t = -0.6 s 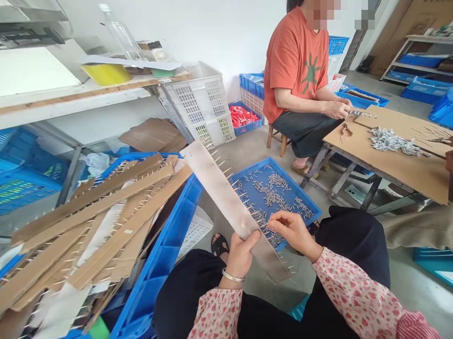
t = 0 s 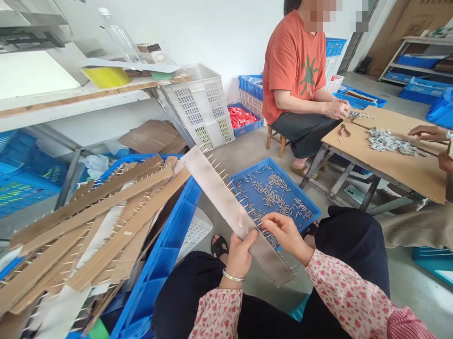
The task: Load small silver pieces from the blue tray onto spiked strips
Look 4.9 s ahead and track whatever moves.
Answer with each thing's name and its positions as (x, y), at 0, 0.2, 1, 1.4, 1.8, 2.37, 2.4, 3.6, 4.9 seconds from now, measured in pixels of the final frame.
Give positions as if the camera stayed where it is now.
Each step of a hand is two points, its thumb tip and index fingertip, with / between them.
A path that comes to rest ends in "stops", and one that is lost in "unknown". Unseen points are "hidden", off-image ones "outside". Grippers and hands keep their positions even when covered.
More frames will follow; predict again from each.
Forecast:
white cardboard strip with spikes: (236, 218) (233, 223) (225, 216) (232, 217) (227, 212) (222, 214) (221, 214) (223, 214) (223, 208)
left hand: (255, 230)/(252, 225) (248, 225)/(243, 221) (255, 229)/(250, 224) (264, 233)/(260, 228) (263, 235)/(258, 230) (260, 236)/(254, 228) (260, 236)/(254, 228) (259, 233)/(254, 228) (258, 230)/(253, 227)
right hand: (266, 220)/(264, 226) (273, 221)/(272, 226) (268, 228)/(267, 234) (272, 222)/(271, 229) (276, 212)/(277, 218) (276, 228)/(268, 232) (276, 229)/(268, 233) (272, 223)/(273, 228) (272, 228)/(271, 233)

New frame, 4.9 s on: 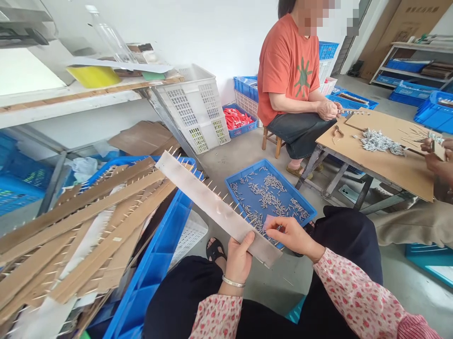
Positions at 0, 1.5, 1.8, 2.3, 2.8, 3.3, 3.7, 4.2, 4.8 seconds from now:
white cardboard strip with spikes: (218, 211) (207, 203) (204, 200) (201, 195) (200, 194) (202, 197) (207, 200) (213, 202) (207, 201)
right hand: (268, 230)/(267, 235) (271, 237)/(270, 240) (271, 237)/(271, 241) (270, 239)/(271, 244) (271, 237)/(272, 242) (269, 238)/(271, 236) (265, 238)/(265, 245) (266, 228)/(264, 229) (274, 211)/(273, 217)

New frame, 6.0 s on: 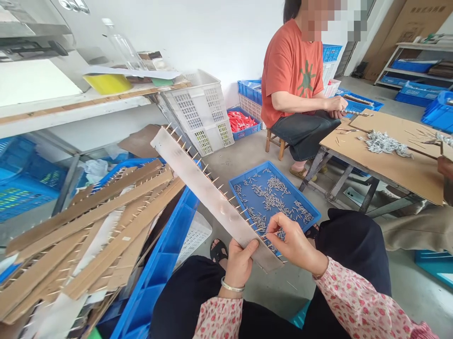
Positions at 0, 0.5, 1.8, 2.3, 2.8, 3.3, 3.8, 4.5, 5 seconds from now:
white cardboard strip with spikes: (217, 202) (212, 198) (218, 213) (190, 200) (200, 203) (210, 202) (211, 198) (215, 201) (215, 201)
left hand: (257, 240)/(251, 231) (258, 239)/(253, 232) (248, 231)/(242, 229) (258, 237)/(255, 231) (254, 236)/(251, 232) (258, 236)/(254, 232) stops
right hand: (271, 233)/(272, 235) (264, 237)/(267, 235) (273, 230)/(272, 235) (264, 238)/(263, 241) (285, 211)/(285, 218) (272, 232)/(269, 235) (269, 235)/(270, 240) (273, 232)/(273, 236) (264, 235)/(267, 244)

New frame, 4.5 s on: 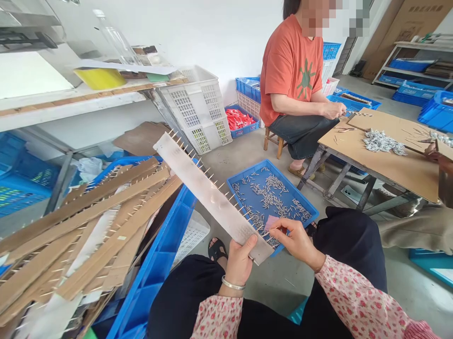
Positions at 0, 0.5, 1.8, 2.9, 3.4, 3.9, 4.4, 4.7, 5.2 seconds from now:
white cardboard strip with spikes: (213, 200) (212, 200) (221, 209) (215, 204) (217, 203) (217, 202) (216, 204) (216, 202) (220, 205)
left hand: (257, 235)/(254, 233) (256, 236)/(254, 233) (248, 230)/(245, 229) (255, 234)/(250, 230) (257, 235)/(250, 231) (259, 236)/(253, 232) (255, 234)/(250, 231) stops
right hand: (271, 230)/(271, 234) (262, 234)/(265, 243) (263, 231)/(263, 239) (271, 223)/(264, 227) (270, 228)/(261, 233) (270, 231)/(268, 238) (268, 231)/(266, 227) (264, 230)/(263, 236) (271, 226)/(270, 233)

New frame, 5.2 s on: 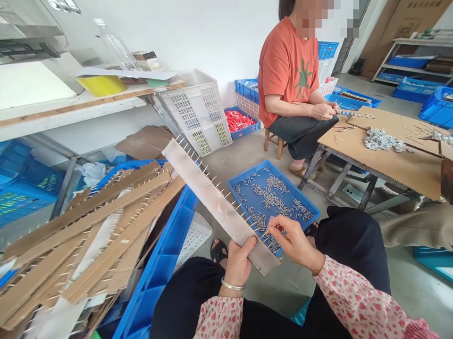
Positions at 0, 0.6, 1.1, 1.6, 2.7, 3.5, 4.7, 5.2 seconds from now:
white cardboard strip with spikes: (220, 207) (223, 207) (218, 204) (209, 203) (209, 218) (203, 212) (175, 205) (194, 211)
left hand: (256, 236)/(251, 233) (257, 238)/(252, 232) (256, 237)/(251, 233) (254, 236)/(249, 232) (246, 227)/(238, 223) (245, 228)/(237, 223) (248, 235)/(239, 228) (243, 231)/(230, 220)
right hand: (271, 227)/(270, 234) (270, 231)/(269, 238) (265, 233)/(265, 242) (260, 235)/(259, 242) (274, 233)/(274, 240) (281, 239)/(282, 242) (279, 246)/(275, 242) (275, 236)/(277, 246)

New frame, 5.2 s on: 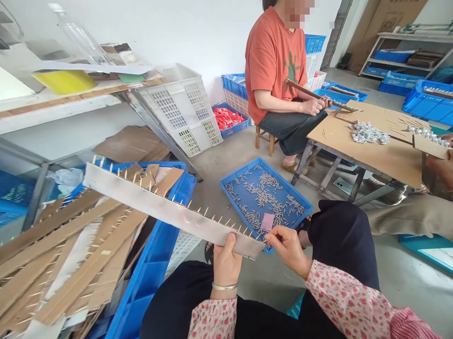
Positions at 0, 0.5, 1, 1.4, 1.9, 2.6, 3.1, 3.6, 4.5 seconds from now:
white cardboard strip with spikes: (178, 216) (176, 218) (181, 219) (183, 223) (285, 248) (307, 267) (265, 233) (261, 229) (300, 263)
left hand: (232, 232)/(220, 222) (232, 230)/(223, 222) (228, 230)/(222, 227) (236, 231)/(232, 228) (179, 254)/(194, 240) (238, 230)/(231, 224) (243, 219)/(240, 220) (244, 217)/(241, 219) (261, 228)/(259, 223)
right hand: (266, 235)/(268, 245) (267, 232)/(265, 234) (261, 236)/(260, 245) (263, 242)/(261, 238) (351, 253)/(350, 262) (354, 207)/(350, 215) (282, 214)/(278, 206) (275, 228)/(275, 227) (270, 201)/(271, 202)

